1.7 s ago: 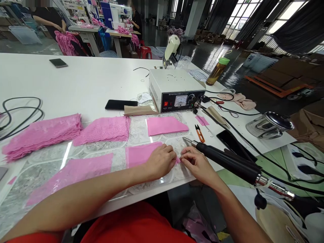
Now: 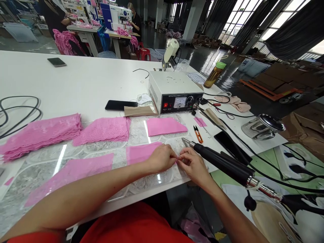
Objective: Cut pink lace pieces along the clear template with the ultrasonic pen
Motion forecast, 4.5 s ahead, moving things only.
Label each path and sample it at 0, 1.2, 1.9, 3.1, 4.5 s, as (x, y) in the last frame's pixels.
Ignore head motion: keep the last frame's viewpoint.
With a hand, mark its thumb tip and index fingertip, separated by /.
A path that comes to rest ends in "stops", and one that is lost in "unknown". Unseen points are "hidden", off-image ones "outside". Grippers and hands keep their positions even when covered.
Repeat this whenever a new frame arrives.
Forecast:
pink lace piece: (146, 153) (145, 153) (152, 163) (152, 159) (152, 159)
pink lace piece: (76, 171) (76, 171) (76, 171) (84, 179) (89, 181)
left hand: (174, 159)/(179, 161) (174, 158)/(173, 163) (166, 148)/(168, 151) (41, 182)/(43, 187) (77, 196)/(85, 176)
right hand: (178, 159)/(178, 162) (178, 159)/(178, 163) (177, 164)/(174, 162) (110, 182)/(112, 188) (114, 160)/(115, 163)

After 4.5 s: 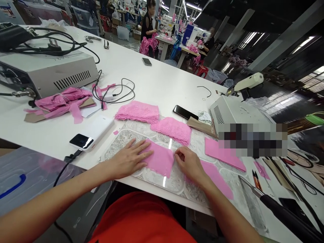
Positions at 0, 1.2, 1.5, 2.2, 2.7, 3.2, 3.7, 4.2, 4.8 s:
black ultrasonic pen: (291, 222) (291, 222) (291, 222) (313, 232) outside outside outside outside outside
pink lace piece: (154, 157) (147, 146) stops
left hand: (146, 163)/(154, 153) (143, 162)/(154, 152) (172, 173)/(183, 168) (201, 176)/(216, 173) (202, 177)/(215, 173) (222, 190)/(234, 189) (221, 190)/(231, 192) stops
right hand: (177, 153)/(176, 156) (182, 159)/(176, 156) (228, 180)/(224, 175) unknown

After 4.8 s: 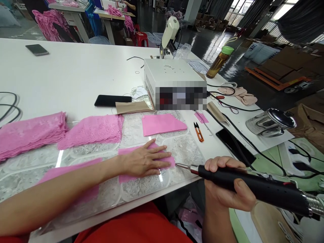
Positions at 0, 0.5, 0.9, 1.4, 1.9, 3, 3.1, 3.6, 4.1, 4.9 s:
black ultrasonic pen: (252, 186) (247, 186) (251, 191) (204, 193) (142, 214) (124, 222) (123, 222) (118, 231) outside outside
left hand: (161, 173)/(171, 166) (161, 174)/(170, 166) (161, 177)/(171, 166) (116, 175)/(132, 171) (106, 180)/(129, 177) (109, 182)/(130, 181) (110, 182)/(130, 181) (104, 180)/(121, 172) (72, 224)/(91, 202) (73, 224)/(90, 202)
right hand: (237, 181)/(229, 167) (230, 179)/(225, 169) (234, 182)/(227, 168) (215, 191)/(205, 173) (160, 195)/(152, 179) (150, 196)/(142, 182) (148, 196)/(142, 183) (148, 204)/(142, 187) (124, 218)/(116, 199) (108, 222)/(103, 202)

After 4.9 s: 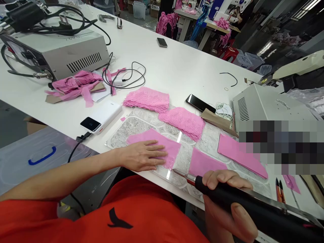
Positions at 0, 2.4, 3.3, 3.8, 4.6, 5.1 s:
black ultrasonic pen: (256, 209) hidden (155, 152) (151, 151) (194, 143) (244, 157)
left hand: (156, 169)/(166, 164) (120, 140)/(136, 142) (124, 141)/(139, 142) (125, 141)/(139, 141) (129, 140)/(140, 139) (158, 150)/(164, 149)

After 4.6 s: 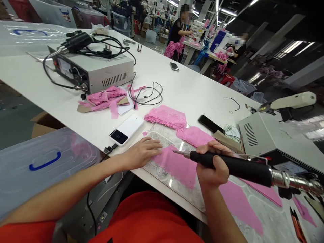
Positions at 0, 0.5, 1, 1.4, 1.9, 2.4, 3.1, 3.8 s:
black ultrasonic pen: (232, 166) (277, 184) (283, 191) (281, 190) (277, 188) (280, 187) (225, 154) (222, 152)
left hand: (153, 154)/(163, 154) (181, 167)/(185, 166) (191, 177)/(196, 168) (193, 178)/(197, 168) (192, 178)/(196, 168) (185, 170)/(189, 161) (153, 164)/(160, 161) (153, 164)/(160, 160)
right hand: (214, 158)/(214, 149) (254, 172)/(253, 163) (261, 180)/(262, 170) (258, 179)/(259, 169) (254, 175)/(254, 170) (255, 174)/(257, 166) (209, 146)/(210, 141) (206, 145)/(208, 142)

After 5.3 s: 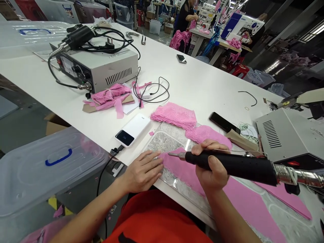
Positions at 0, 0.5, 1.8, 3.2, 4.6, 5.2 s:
black ultrasonic pen: (232, 166) (228, 166) (307, 197) (274, 181) (319, 207) outside
left hand: (159, 173)/(166, 168) (159, 173)/(165, 167) (188, 177)/(193, 173) (189, 167)/(191, 159) (206, 196)/(212, 188) (208, 206)/(216, 199)
right hand: (210, 156)/(210, 150) (205, 156)/(205, 151) (278, 180)/(277, 174) (252, 168)/(255, 165) (289, 187)/(289, 183) (300, 203)/(300, 195)

